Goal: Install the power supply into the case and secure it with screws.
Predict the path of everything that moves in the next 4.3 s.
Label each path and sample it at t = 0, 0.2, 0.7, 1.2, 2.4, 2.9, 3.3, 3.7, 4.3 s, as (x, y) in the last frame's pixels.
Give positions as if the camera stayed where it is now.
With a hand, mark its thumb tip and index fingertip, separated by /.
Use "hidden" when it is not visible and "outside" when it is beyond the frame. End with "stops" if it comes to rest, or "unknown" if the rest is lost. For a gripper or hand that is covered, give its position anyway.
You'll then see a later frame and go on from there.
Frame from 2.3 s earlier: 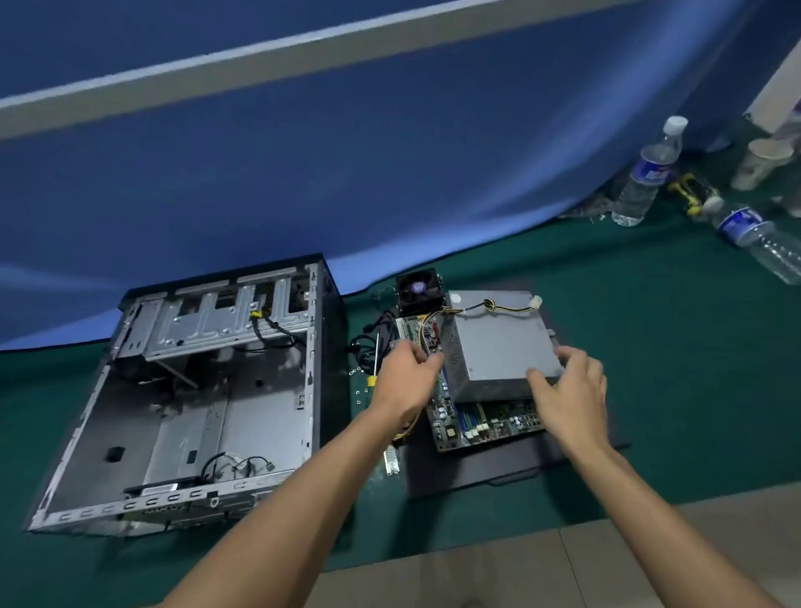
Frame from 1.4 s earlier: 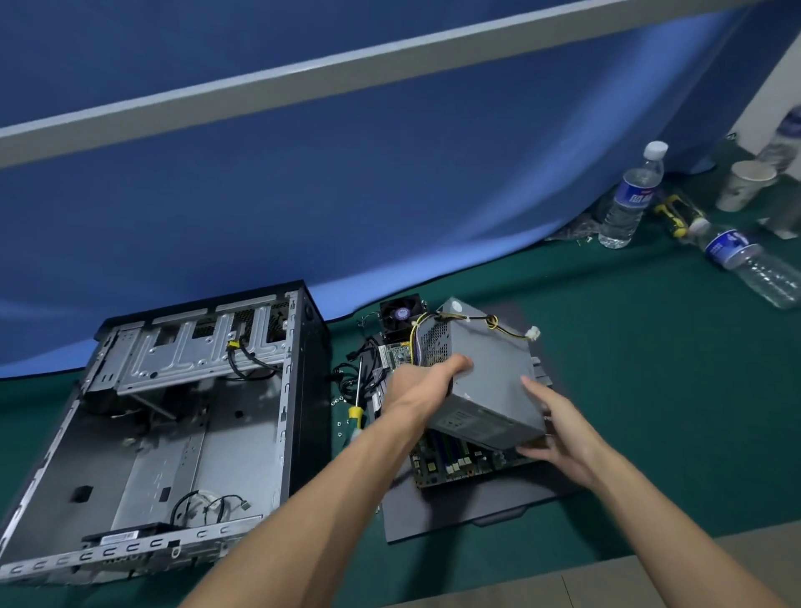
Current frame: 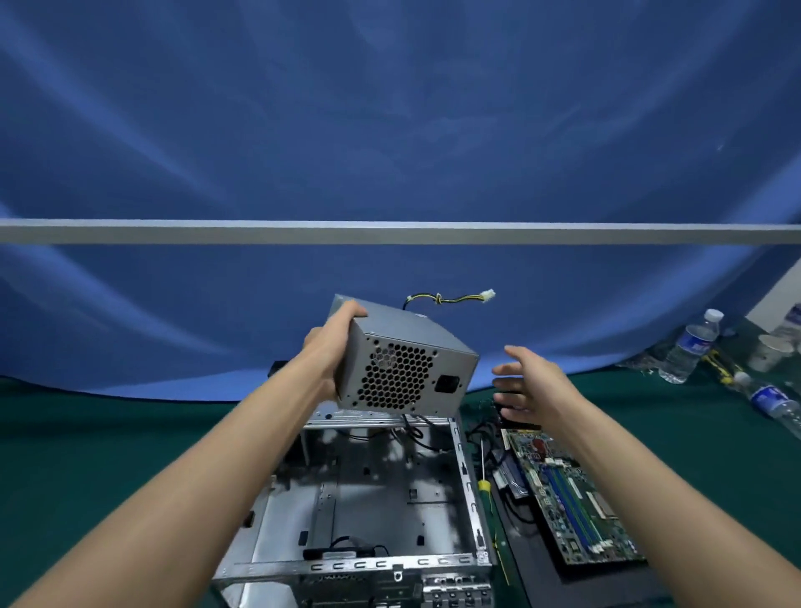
gray metal power supply: (403, 361) (351, 379) (307, 416) (316, 433) (310, 473) (308, 479) (304, 480) (298, 490) (284, 506)
left hand: (372, 311)/(362, 337) (358, 329)/(328, 294) (318, 407)/(326, 327) (319, 438)/(342, 365) (327, 463)/(312, 408) (328, 483)/(308, 428) (326, 481)/(302, 429) (324, 463)/(296, 433) (266, 457)/(243, 496)
right hand: (502, 350)/(491, 376) (440, 357)/(421, 386) (408, 386)/(385, 373) (367, 406)/(369, 406) (363, 441)/(361, 460) (349, 444)/(338, 462) (347, 442)/(336, 457) (342, 447)/(333, 462) (298, 449)/(308, 477)

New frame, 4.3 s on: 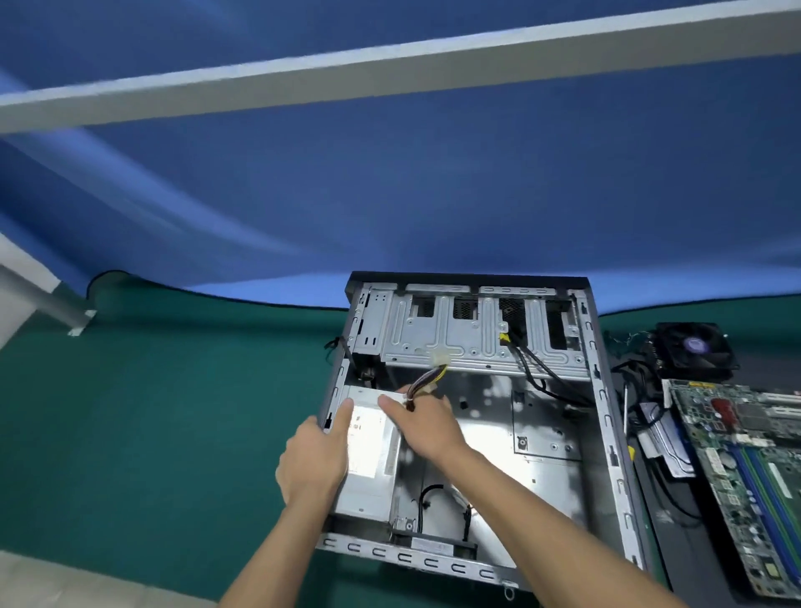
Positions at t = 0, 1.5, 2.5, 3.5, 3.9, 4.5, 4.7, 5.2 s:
gray metal power supply: (368, 454) (364, 451) (362, 473) (358, 457) stops
left hand: (344, 399)/(324, 432) (344, 391)/(335, 428) (343, 402)/(331, 421) (573, 382)/(574, 392) (585, 363)/(576, 373) (581, 365)/(573, 375) (581, 356)/(583, 364) (647, 358)/(662, 389)
right hand: (382, 392)/(395, 422) (389, 370)/(386, 406) (376, 398)/(392, 439) (666, 433)/(665, 439) (598, 408)/(591, 398) (586, 414)/(578, 411) (600, 397)/(601, 396) (648, 374)/(654, 382)

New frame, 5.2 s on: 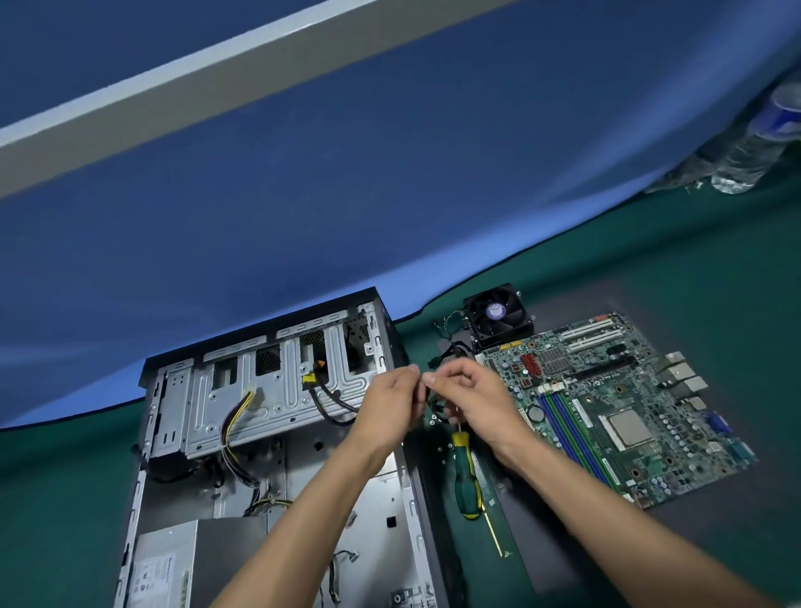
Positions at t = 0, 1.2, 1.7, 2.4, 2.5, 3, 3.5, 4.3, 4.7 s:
green and yellow screwdriver: (461, 441) outside outside outside outside outside outside outside outside
small metal screw: (423, 377) hidden outside outside outside outside outside outside outside
left hand: (413, 365)/(420, 399) (190, 548)/(215, 550) outside outside outside outside outside outside outside
right hand: (424, 377)/(432, 383) outside outside outside outside outside outside outside outside

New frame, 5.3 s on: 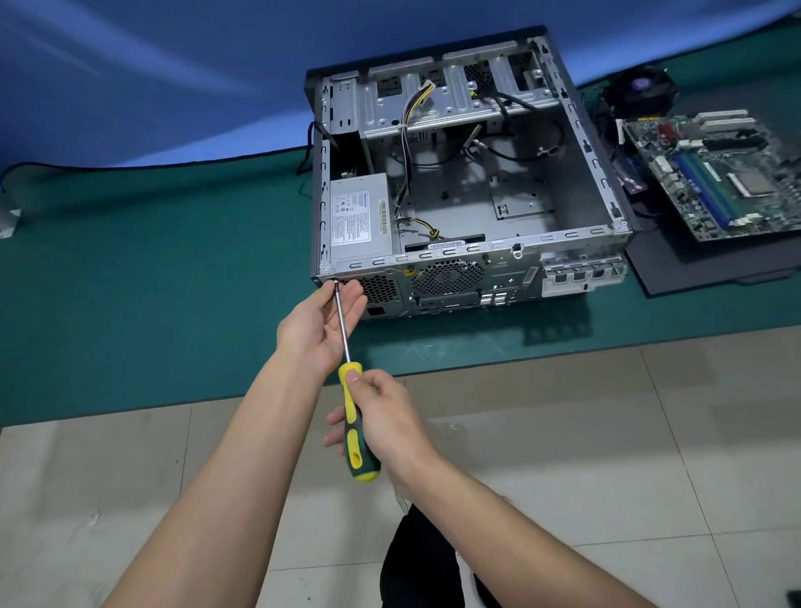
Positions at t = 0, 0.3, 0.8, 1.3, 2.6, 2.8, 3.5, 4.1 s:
green and yellow screwdriver: (350, 374) (337, 371) (336, 371) (333, 368) (326, 367) (330, 371) (337, 369) (328, 366)
left hand: (337, 284)/(348, 287) (337, 286)/(346, 291) (342, 292)/(351, 307) (341, 308)/(349, 319) (344, 303)/(348, 318) (346, 303)/(349, 317) (337, 302)/(346, 313) (340, 300)/(343, 307)
right hand: (348, 372)/(342, 391) (340, 367)/(306, 384) (335, 363)/(309, 388) (340, 356)/(295, 385) (326, 343)/(285, 374) (308, 357)/(299, 391) (316, 364)/(308, 392) (318, 351)/(301, 387)

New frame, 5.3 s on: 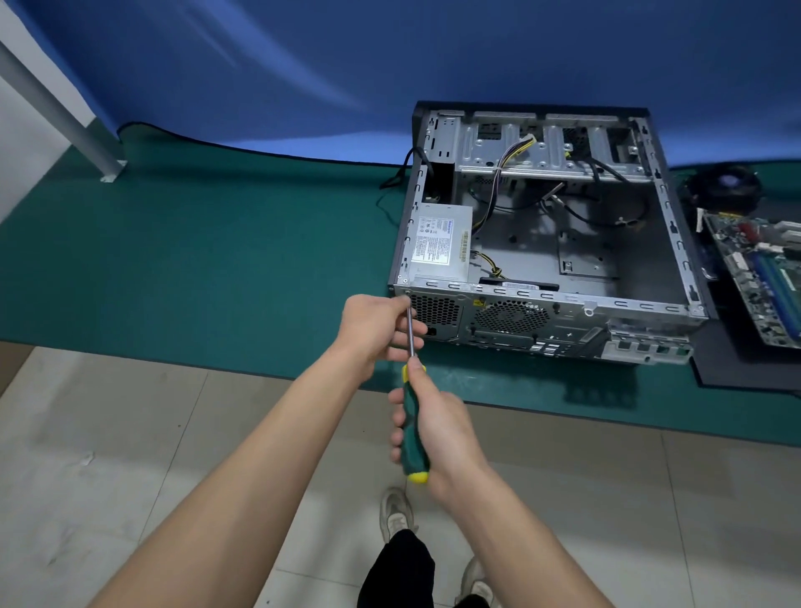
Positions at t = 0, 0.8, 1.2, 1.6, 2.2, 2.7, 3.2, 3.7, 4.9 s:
open computer case: (546, 229) (537, 221) (534, 214) (529, 225) stops
green and yellow screwdriver: (412, 374) (587, 292) (600, 273) (759, 236) (676, 233) (638, 245) (654, 243) (772, 168) (644, 269)
left hand: (408, 301)/(416, 315) (423, 225)/(393, 248) (432, 238)/(402, 227) (598, 209)/(593, 228) (671, 182)/(688, 183) (670, 180)/(679, 185) (665, 180)/(680, 185) (728, 143)/(731, 184) (495, 190)/(524, 193)
right hand: (405, 358)/(387, 401) (569, 302)/(593, 302) (577, 283)/(597, 286) (721, 248)/(719, 244) (656, 232)/(659, 242) (629, 245)/(629, 252) (638, 243)/(644, 254) (723, 173)/(728, 174) (629, 280)/(621, 269)

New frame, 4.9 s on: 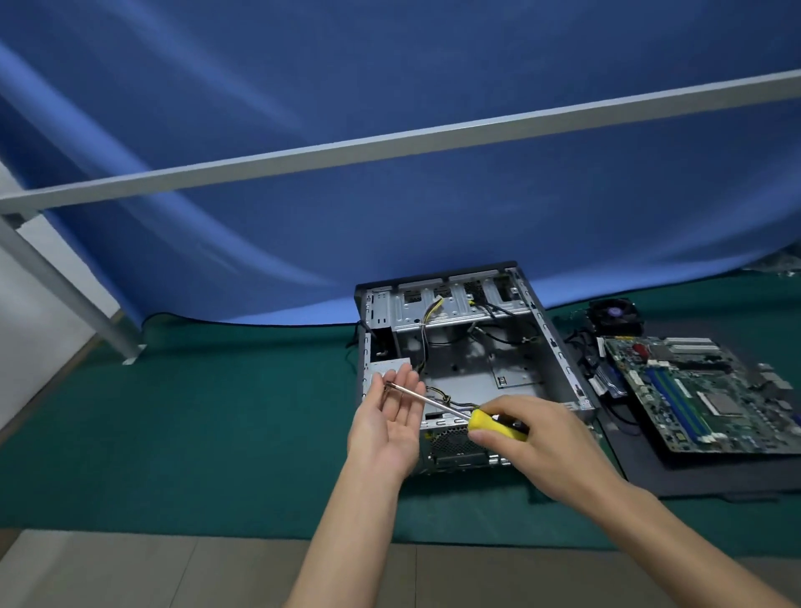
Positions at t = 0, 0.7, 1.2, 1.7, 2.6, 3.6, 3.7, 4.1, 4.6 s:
green and yellow screwdriver: (482, 421) (486, 476) (467, 516) (466, 562) (452, 545) (438, 544) stops
small metal screw: (387, 384) (383, 440) (385, 485) (411, 505) (426, 478) stops
left hand: (387, 372)/(403, 374) (378, 418)/(394, 422) (380, 474)/(403, 471) (410, 500)/(426, 499) (429, 479)/(438, 480) (421, 479)/(431, 484) (422, 479)/(432, 485) (431, 498)/(439, 513) (434, 498)/(439, 508)
right hand: (468, 432)/(473, 420) (468, 482)/(472, 482) (451, 517)/(477, 538) (464, 575)/(475, 572) (451, 547)/(451, 558) (438, 548)/(434, 560) (439, 550)/(432, 562) (436, 551)/(419, 556) (436, 540)/(418, 558)

